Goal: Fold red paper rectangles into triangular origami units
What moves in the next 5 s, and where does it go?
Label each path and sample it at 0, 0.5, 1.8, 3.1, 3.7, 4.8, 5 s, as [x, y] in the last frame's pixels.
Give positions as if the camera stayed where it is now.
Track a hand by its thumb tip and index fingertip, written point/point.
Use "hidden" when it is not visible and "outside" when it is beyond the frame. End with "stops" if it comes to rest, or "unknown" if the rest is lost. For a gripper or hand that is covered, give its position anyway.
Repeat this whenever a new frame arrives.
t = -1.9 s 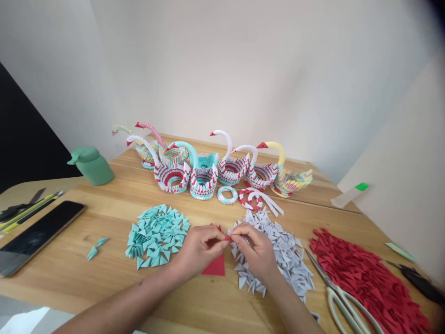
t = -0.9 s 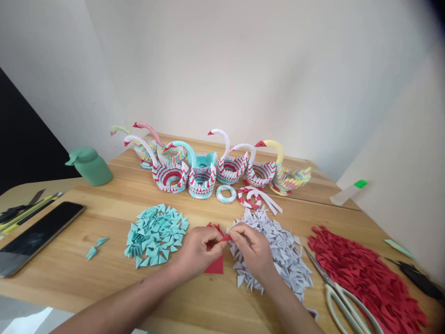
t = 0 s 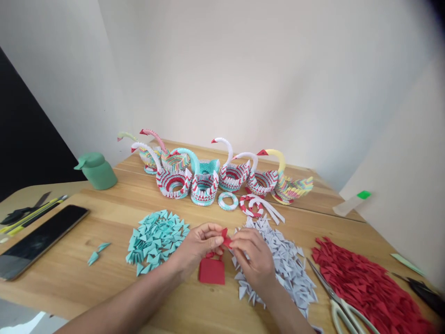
small folded red paper: [226, 240] [221, 236] [223, 237] [220, 245] [220, 244] [222, 248] [224, 248]
left hand: [224, 239]/[223, 233] [225, 237]/[220, 247] [226, 240]/[223, 250] [223, 239]/[219, 246] [224, 234]/[221, 244] [228, 241]/[223, 248] [227, 239]/[224, 246]
right hand: [235, 243]/[227, 244] [234, 244]/[223, 243] [231, 237]/[229, 226] [231, 241]/[225, 242] [233, 245]/[220, 242] [226, 243]/[228, 251] [227, 240]/[229, 250]

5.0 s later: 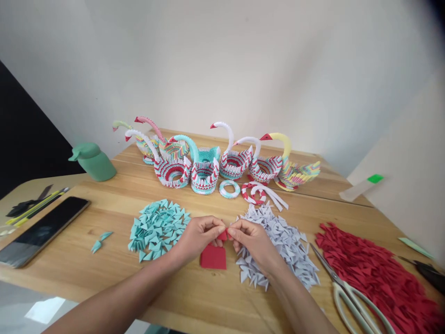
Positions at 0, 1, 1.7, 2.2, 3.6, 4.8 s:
small folded red paper: [225, 235] [225, 234] [225, 230] [230, 229] [226, 226] [225, 224]
right hand: [228, 227]/[231, 237] [227, 226]/[230, 235] [233, 224]/[227, 228] [232, 226]/[231, 236] [232, 225]/[232, 232] [230, 225]/[229, 229]

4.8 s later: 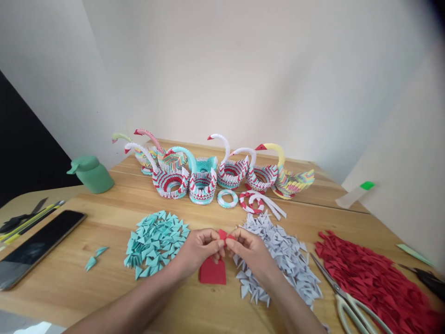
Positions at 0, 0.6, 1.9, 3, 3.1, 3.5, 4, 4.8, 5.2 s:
small folded red paper: [223, 236] [231, 252] [224, 241] [224, 245] [224, 246] [223, 249] [223, 241] [228, 246] [228, 249]
left hand: [227, 240]/[221, 248] [228, 258]/[221, 265] [226, 240]/[222, 245] [227, 242]/[221, 247] [228, 245]/[222, 249] [228, 250]/[221, 255] [229, 249]/[225, 255] [231, 249]/[227, 264] [227, 249]/[228, 261]
right hand: [229, 237]/[228, 241] [226, 241]/[235, 257] [230, 237]/[231, 249] [228, 240]/[228, 250] [227, 241]/[229, 251] [227, 247]/[228, 256] [228, 240]/[231, 248] stops

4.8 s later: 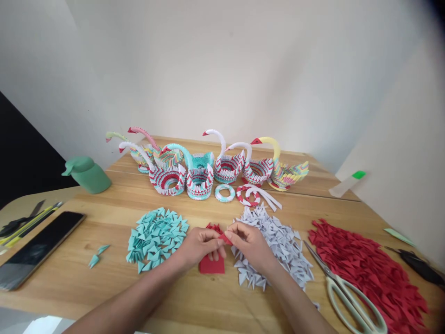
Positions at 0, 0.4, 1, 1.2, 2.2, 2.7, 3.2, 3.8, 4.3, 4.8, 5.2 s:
small folded red paper: [225, 238] [225, 240] [224, 241] [225, 241] [221, 238] [220, 236] [218, 236] [215, 240] [217, 240] [218, 241] [220, 238]
left hand: [227, 240]/[225, 255] [224, 241]/[225, 252] [224, 238]/[224, 250] [223, 240]/[222, 253] [222, 234]/[218, 239] [219, 232]/[218, 239] [219, 230]/[217, 236] [217, 232]/[218, 241] [220, 235]/[217, 242] [220, 236]/[217, 244] [221, 238]/[218, 247]

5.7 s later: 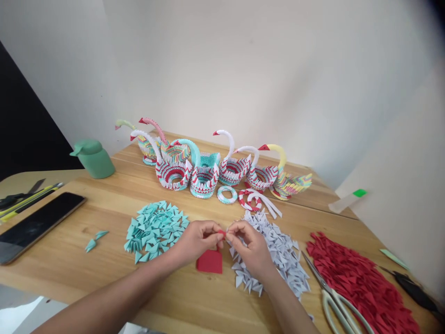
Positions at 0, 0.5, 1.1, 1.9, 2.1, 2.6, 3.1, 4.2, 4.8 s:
small folded red paper: [222, 234] [226, 233] [229, 238] [227, 237] [228, 236] [226, 238] [229, 240] [229, 242] [226, 236]
right hand: [228, 234]/[229, 235] [230, 229]/[227, 222] [232, 230]/[231, 242] [231, 231]/[230, 241] [231, 232]/[230, 241] [229, 236]/[230, 245] [231, 233]/[232, 243] [229, 231]/[235, 248] [230, 234]/[232, 250]

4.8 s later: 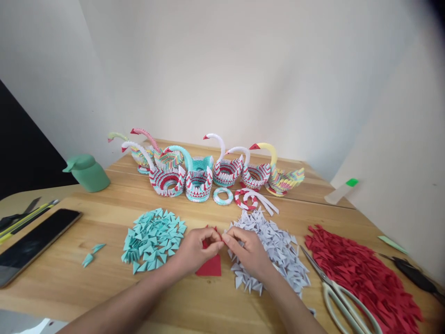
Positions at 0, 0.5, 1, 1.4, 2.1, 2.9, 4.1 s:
right hand: [224, 234]/[228, 250] [223, 234]/[227, 243] [228, 229]/[228, 240] [222, 235]/[225, 244] [222, 235]/[227, 248] [224, 233]/[225, 244] [221, 234]/[218, 234]

